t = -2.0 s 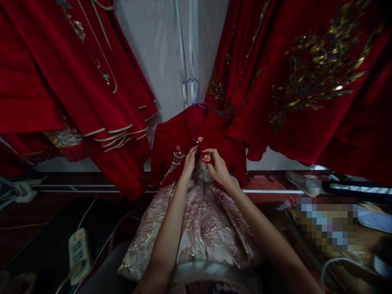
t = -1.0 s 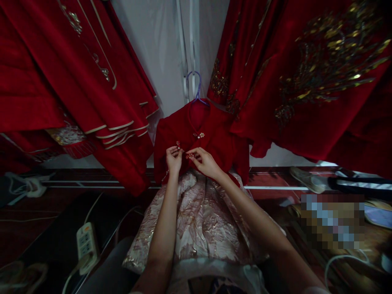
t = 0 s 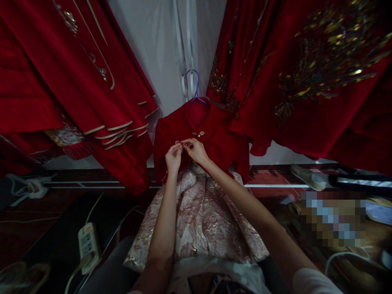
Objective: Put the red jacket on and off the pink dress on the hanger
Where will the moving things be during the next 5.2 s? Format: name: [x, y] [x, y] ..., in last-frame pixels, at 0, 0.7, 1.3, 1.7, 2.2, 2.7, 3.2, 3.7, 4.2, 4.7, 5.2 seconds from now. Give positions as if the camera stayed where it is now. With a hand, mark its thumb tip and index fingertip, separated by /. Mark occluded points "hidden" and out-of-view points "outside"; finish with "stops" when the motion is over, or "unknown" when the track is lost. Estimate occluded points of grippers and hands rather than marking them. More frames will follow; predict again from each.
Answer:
left hand: [181, 148]/[181, 145] [181, 146]/[180, 144] [182, 149]/[180, 145] [183, 148]/[181, 146] [182, 149]/[181, 146] [176, 146]/[173, 144] [180, 168]/[177, 164] [182, 162]/[181, 158] [186, 168]/[182, 164] [185, 162]/[182, 160] [198, 169]/[195, 168]
right hand: [186, 146]/[181, 142] [185, 144]/[181, 141] [185, 144]/[180, 142] [184, 145]/[180, 142] [184, 145]/[182, 144] [190, 163]/[193, 155] [209, 161]/[202, 155] [210, 168]/[210, 163] [211, 162]/[215, 158] [215, 154]/[220, 152] [201, 163]/[207, 157]

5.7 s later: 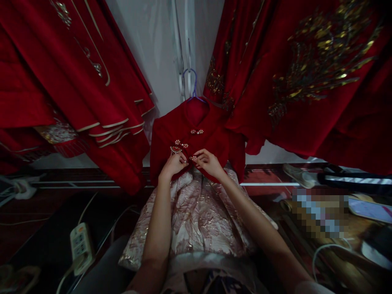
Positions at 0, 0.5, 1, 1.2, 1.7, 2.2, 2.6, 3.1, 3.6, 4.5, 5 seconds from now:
right hand: [194, 159]/[195, 156] [191, 164]/[190, 161] [189, 166]/[189, 164] [190, 165]/[189, 163] [191, 164]/[190, 163] [193, 169]/[190, 163] [198, 180]/[195, 161] [194, 177]/[191, 163] [194, 176]/[190, 167] [197, 161]/[200, 158] [195, 166]/[197, 160]

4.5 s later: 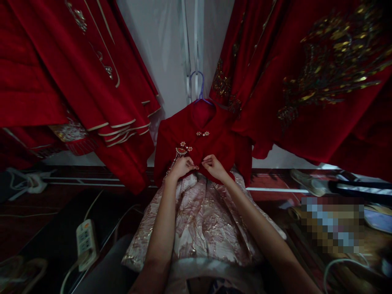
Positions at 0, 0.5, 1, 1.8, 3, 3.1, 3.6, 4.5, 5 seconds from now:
red jacket with pearl clasps: [203, 145] [203, 146] [203, 146] [202, 147] [210, 145] [210, 145] [204, 150] [204, 125] [245, 176]
pink brocade dress: [201, 214] [201, 214] [201, 214] [201, 214] [201, 214] [201, 214] [201, 214] [201, 214] [203, 196]
left hand: [196, 168]/[194, 167] [195, 169]/[193, 165] [197, 168]/[192, 166] [185, 150]/[187, 150] [206, 137]/[205, 135] [206, 138]/[206, 136] [200, 132]/[203, 126] [164, 128]/[164, 131] [163, 122]/[168, 122]
right hand: [201, 163]/[205, 160] [200, 168]/[201, 162] [196, 168]/[199, 164] [204, 170]/[201, 166] [227, 174]/[221, 172] [224, 169]/[218, 166] [204, 124]/[202, 119] [237, 112]/[240, 121] [239, 117]/[239, 122]

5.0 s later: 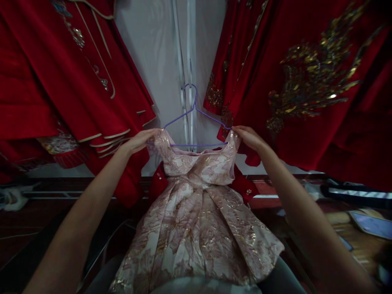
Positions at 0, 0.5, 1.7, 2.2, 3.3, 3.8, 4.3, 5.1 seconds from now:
left hand: [159, 132]/[163, 132] [156, 146]/[156, 150] [197, 164]/[197, 165] [197, 164]/[197, 165] [199, 164]/[198, 166] [194, 160]/[195, 162] [193, 159]/[193, 162] [197, 160]/[198, 162]
right hand: [232, 127]/[232, 132] [237, 145]/[238, 148] [251, 145]/[251, 147] [248, 135]/[244, 138] [249, 126]/[247, 126] [248, 126]/[246, 127] [256, 136]/[255, 136] [242, 123]/[242, 124]

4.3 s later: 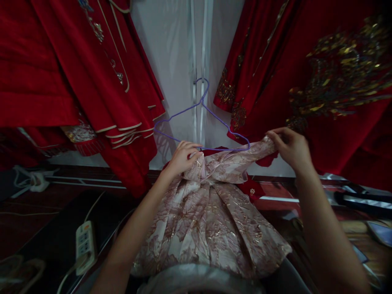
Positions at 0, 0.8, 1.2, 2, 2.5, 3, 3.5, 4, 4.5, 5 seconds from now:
red jacket with pearl clasps: [250, 187] [250, 187] [250, 187] [250, 187] [250, 187] [248, 184] [155, 166] [185, 157] [183, 153] [178, 151]
pink brocade dress: [209, 206] [209, 205] [209, 204] [207, 204] [208, 203] [210, 202] [208, 204] [211, 204] [207, 220] [207, 220]
left hand: [202, 154]/[202, 157] [206, 155]/[206, 157] [208, 155]/[208, 158] [161, 141]/[163, 143] [163, 127]/[166, 129] [170, 148]/[168, 151] [158, 131]/[159, 137] [192, 107]/[189, 116] [186, 113]/[187, 121] [181, 118]/[179, 125]
right hand: [269, 134]/[268, 134] [255, 120]/[255, 121] [255, 117]/[254, 117] [240, 118]/[240, 121] [239, 119]/[240, 122] [240, 118]/[241, 124] [240, 118]/[241, 123] [242, 117]/[242, 120] [222, 126]/[227, 126] [208, 134]/[213, 130]

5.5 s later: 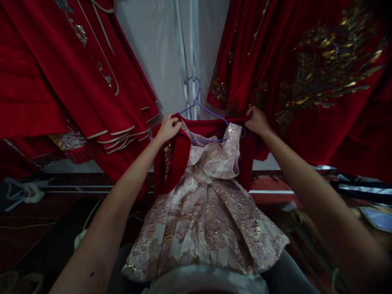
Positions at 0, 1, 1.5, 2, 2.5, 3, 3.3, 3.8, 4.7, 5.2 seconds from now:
red jacket with pearl clasps: [179, 151] [201, 152] stops
left hand: [179, 123]/[175, 128] [199, 133]/[194, 141] [195, 143]/[195, 140] [197, 146]/[196, 142] [197, 146]/[193, 139] [194, 139]/[196, 140] [195, 138]/[197, 142] [197, 140]/[197, 142] [198, 143]/[196, 140] [197, 144]/[196, 141]
right hand: [246, 122]/[248, 116] [201, 133]/[202, 138] [206, 138]/[201, 136] [201, 143]/[200, 137] [199, 140]/[198, 135] stops

